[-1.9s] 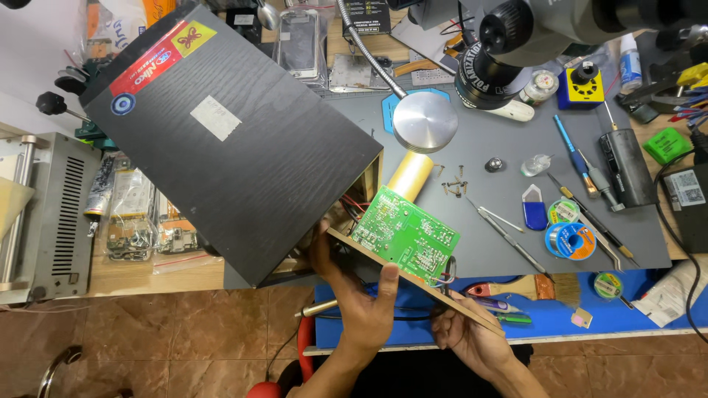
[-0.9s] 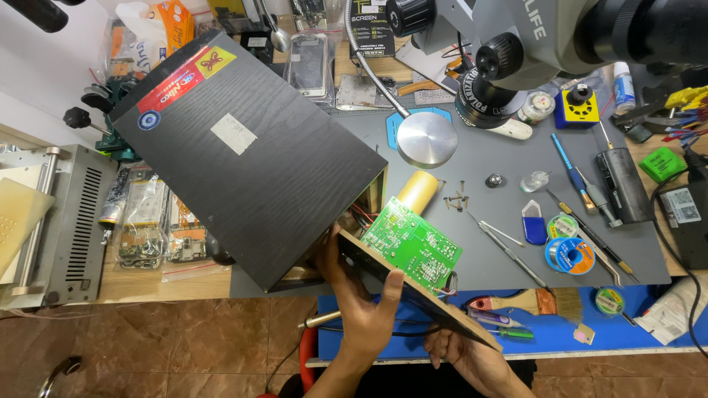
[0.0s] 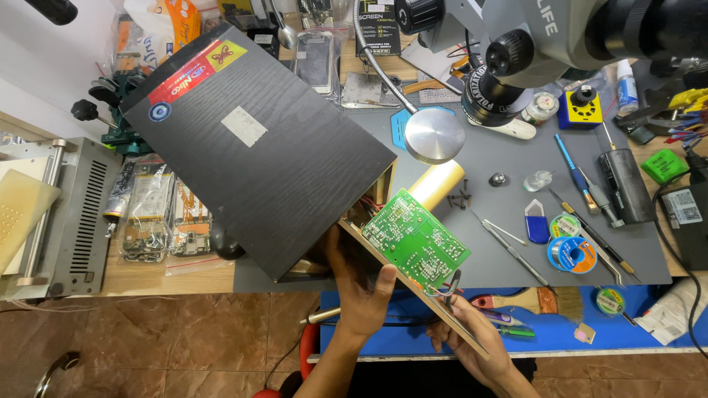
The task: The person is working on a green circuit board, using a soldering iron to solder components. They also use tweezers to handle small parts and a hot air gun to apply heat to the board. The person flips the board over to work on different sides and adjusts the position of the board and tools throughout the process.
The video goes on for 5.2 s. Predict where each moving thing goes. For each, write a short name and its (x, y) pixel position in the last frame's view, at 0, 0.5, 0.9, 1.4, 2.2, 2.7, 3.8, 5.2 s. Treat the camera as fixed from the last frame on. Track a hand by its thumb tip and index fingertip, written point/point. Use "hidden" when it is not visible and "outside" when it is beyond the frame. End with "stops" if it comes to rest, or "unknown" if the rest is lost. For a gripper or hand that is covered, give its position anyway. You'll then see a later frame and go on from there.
wooden speaker panel with green circuit board: (412, 251) (408, 249) (418, 250) (418, 250) (418, 250) (418, 248) (413, 256) (404, 267)
left hand: (389, 274)/(340, 227) (390, 281)/(331, 235) (392, 306)/(353, 270) outside (427, 318)/(430, 300) (413, 285)/(407, 263) (407, 299)/(386, 270) (390, 309)/(384, 284)
right hand: (455, 312)/(434, 310) (472, 322)/(449, 325) (559, 317)/(542, 309) outside (484, 258)/(475, 255) (465, 261)/(457, 255) (474, 257)/(474, 282) (464, 264)/(450, 251)

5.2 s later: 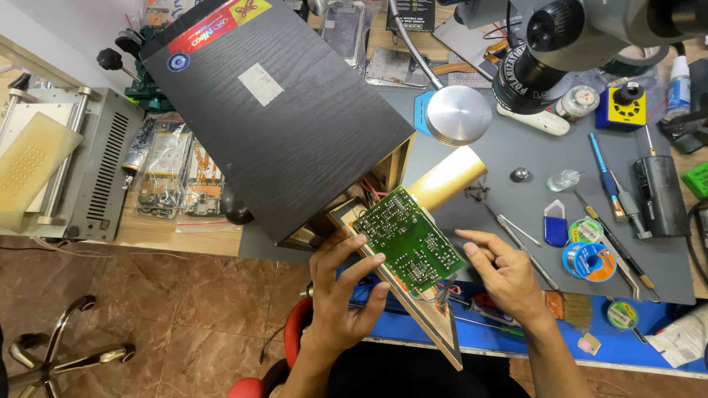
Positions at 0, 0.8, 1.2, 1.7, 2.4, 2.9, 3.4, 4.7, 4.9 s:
wooden speaker panel with green circuit board: (405, 248) (412, 241) (408, 241) (411, 240) (414, 243) (413, 245) (413, 242) (418, 233) (419, 237)
curved silver tweezers: (615, 263) (615, 263) (615, 263) (612, 249) (545, 303) (483, 288) (497, 288) (487, 229) (493, 232)
left hand: (387, 289)/(383, 264) (393, 284)/(383, 256) (388, 284)/(378, 255) (390, 282)/(382, 254) (399, 283)/(387, 253) (395, 285)/(383, 256) (396, 285)/(384, 255) (408, 286)/(408, 256) (412, 295)/(413, 267)
right hand: (470, 255)/(457, 241) (540, 240)/(534, 227) (649, 256)/(643, 244) (623, 276)/(620, 262) (527, 310)/(550, 302) (460, 300)/(484, 287) (473, 299)/(500, 289) (519, 256)/(515, 234) (546, 265)/(539, 245)

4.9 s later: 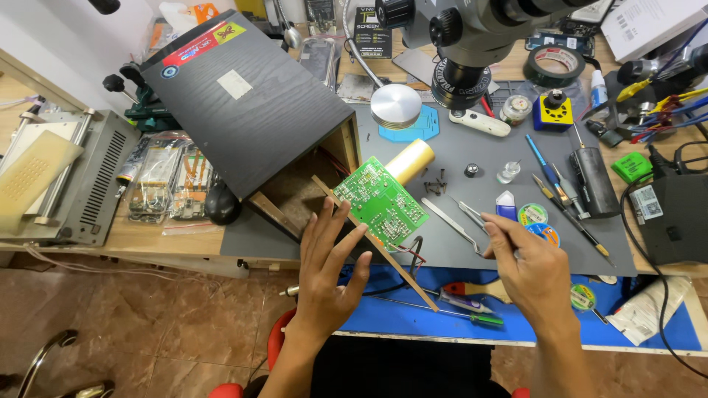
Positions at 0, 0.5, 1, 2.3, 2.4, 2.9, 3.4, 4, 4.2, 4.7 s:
soldering iron with green grip: hidden hidden hidden outside outside hidden hidden outside outside (695, 258)
left hand: (368, 260)/(367, 234) (356, 275)/(356, 255) (362, 287)/(363, 272) (563, 336)/(578, 318) (565, 335)/(581, 316) (573, 327)/(583, 308) (571, 326)/(578, 310) (570, 329)/(583, 308) (568, 329)/(582, 309) (560, 271)/(567, 264)
right hand: (491, 237)/(485, 222) (528, 247)/(522, 226) (507, 265)/(502, 252) (613, 227)/(614, 219) (663, 226)/(688, 218) (676, 232)/outside (671, 234)/outside outside outside outside

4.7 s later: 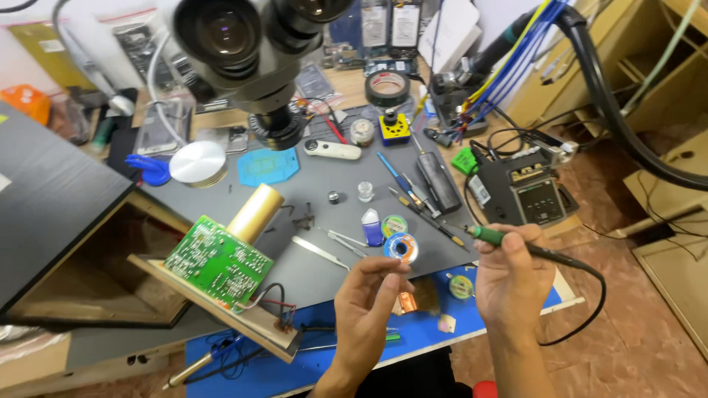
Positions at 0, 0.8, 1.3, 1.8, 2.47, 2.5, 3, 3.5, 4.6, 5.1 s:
soldering iron with green grip: (494, 238) (412, 264) (426, 251) (586, 196) (577, 164) (575, 161) hidden hidden hidden hidden
left hand: (395, 283)/(400, 274) (378, 272)/(380, 272) (354, 273)/(354, 276) (359, 273)/(352, 261) (385, 303)/(380, 284) (388, 305)/(383, 287) outside/(309, 393) (160, 347)/(126, 327) (196, 279)/(145, 246) (188, 276)/(148, 242)
right hand: (510, 241)/(510, 242) (431, 270)/(433, 267) (439, 267)/(453, 263) (587, 211)/(599, 206) (585, 173)/(595, 168) (582, 174)/(594, 166) (502, 213)/(567, 196) (460, 229)/(472, 205) (149, 144)/(157, 125) unknown

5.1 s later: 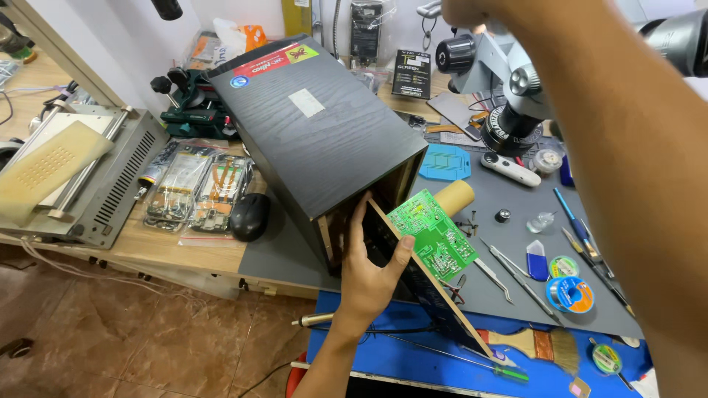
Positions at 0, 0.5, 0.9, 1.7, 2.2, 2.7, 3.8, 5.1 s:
wooden speaker panel with green circuit board: (425, 243) (425, 245) (426, 246) (424, 247) (426, 247) (427, 247) (426, 247) (416, 261)
round silver gooseneck lamp: hidden (461, 63) (433, 123) (450, 83) (454, 66) outside (467, 61) (467, 61)
left hand: (409, 243)/(366, 198) (409, 247)/(367, 202) (410, 248)/(367, 203) (408, 247)/(365, 203) (408, 247)/(366, 203) (411, 247)/(369, 201) (407, 245)/(365, 202) (392, 261)/(352, 224)

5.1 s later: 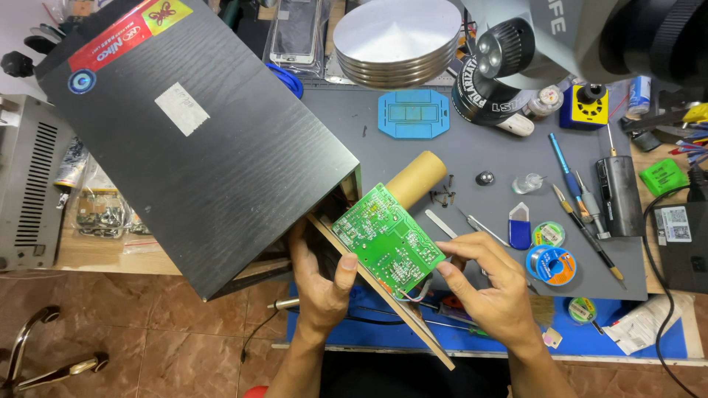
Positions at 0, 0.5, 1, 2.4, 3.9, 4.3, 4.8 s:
wooden speaker panel with green circuit board: (384, 249) (381, 248) (381, 248) (372, 262) (365, 257) (376, 257) (378, 267)
left hand: (352, 262)/(308, 215) (353, 262)/(307, 214) (354, 261)/(312, 212) (336, 271)/(298, 224) (342, 271)/(305, 217) (345, 270)/(305, 222) (346, 282)/(311, 221)
right hand: (443, 271)/(442, 252) (445, 282)/(441, 266) (435, 276)/(429, 260) (405, 278)/(411, 237) (373, 266)/(367, 259) (418, 248)/(426, 256) (431, 238)/(425, 237)

